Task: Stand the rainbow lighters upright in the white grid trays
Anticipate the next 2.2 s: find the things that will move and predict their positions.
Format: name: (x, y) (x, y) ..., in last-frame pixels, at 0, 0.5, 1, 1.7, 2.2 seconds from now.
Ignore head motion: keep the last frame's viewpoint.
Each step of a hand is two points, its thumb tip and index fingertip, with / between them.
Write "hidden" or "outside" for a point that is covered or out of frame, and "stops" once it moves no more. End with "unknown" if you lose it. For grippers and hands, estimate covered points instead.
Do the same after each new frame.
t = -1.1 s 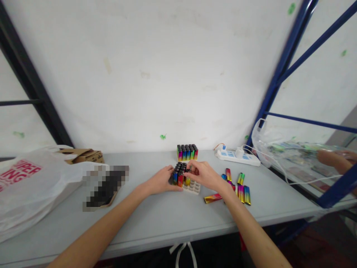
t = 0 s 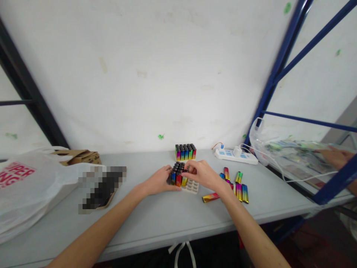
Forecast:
right hand: (181, 174)/(185, 173) (182, 174)/(185, 174) (183, 174)/(184, 173) (184, 175)/(186, 177) (218, 156)/(219, 156)

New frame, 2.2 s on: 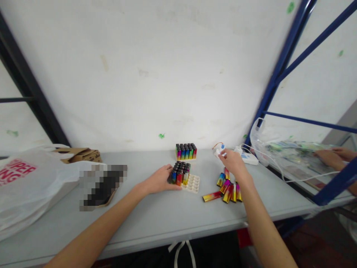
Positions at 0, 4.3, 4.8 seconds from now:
red-gold rainbow lighter: (212, 197) (204, 173) (201, 163)
right hand: (219, 156)/(220, 156) (207, 178)/(206, 178) (199, 156)/(199, 162)

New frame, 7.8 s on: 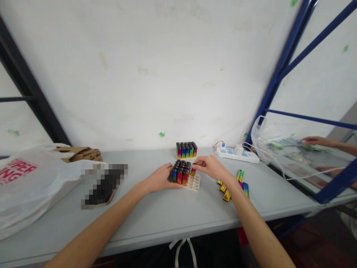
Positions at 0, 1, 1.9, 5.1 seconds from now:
blue-gold rainbow lighter: (220, 182) (204, 160) (197, 159) (193, 171)
green rainbow lighter: (240, 176) (240, 176) (240, 176) (201, 150)
right hand: (191, 166)/(194, 169) (200, 159)/(202, 162) (189, 157)/(197, 166) (197, 150)/(196, 157)

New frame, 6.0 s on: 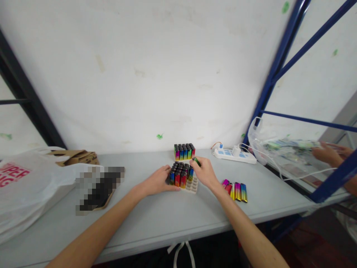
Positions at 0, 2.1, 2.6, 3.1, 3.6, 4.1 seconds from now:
green rainbow lighter: (197, 162) (191, 177) stops
magenta rainbow lighter: (225, 183) (225, 183) (225, 183) (211, 178) (210, 176) (204, 167)
crimson-gold rainbow lighter: (229, 189) (229, 189) (229, 189) (217, 182) (216, 176) hidden
pink-gold rainbow lighter: (233, 191) (233, 191) (233, 191) (225, 182) (219, 175) hidden
blue-green rainbow lighter: (244, 192) (244, 192) (244, 192) (231, 178) (224, 170) hidden
right hand: (190, 160)/(196, 169) (190, 173)/(191, 172) (217, 158)/(214, 155) (214, 181)/(211, 172) (215, 166)/(212, 164) (199, 166)/(201, 164)

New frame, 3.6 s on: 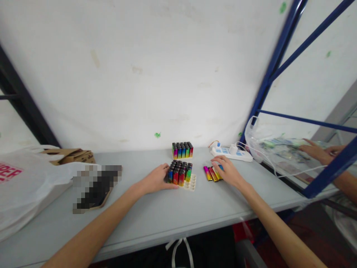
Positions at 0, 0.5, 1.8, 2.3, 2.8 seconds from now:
magenta rainbow lighter: (208, 173) (202, 166) (196, 155) (191, 177) (187, 178)
right hand: (213, 164)/(209, 162) (197, 164)/(199, 163) (196, 147)/(190, 157) (185, 172)/(190, 171) (183, 174)/(190, 171)

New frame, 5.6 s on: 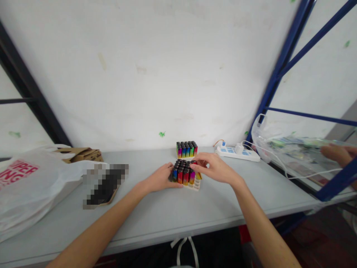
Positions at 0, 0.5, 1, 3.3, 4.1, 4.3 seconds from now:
crimson-gold rainbow lighter: (198, 172) (192, 178) stops
blue-green rainbow lighter: (229, 170) (229, 170) (229, 170) (203, 157) (199, 166) (199, 167)
right hand: (191, 166)/(193, 169) (192, 177)/(193, 173) (213, 158)/(215, 160) (196, 155)/(202, 163) (196, 161)/(199, 166) (198, 164)/(200, 168)

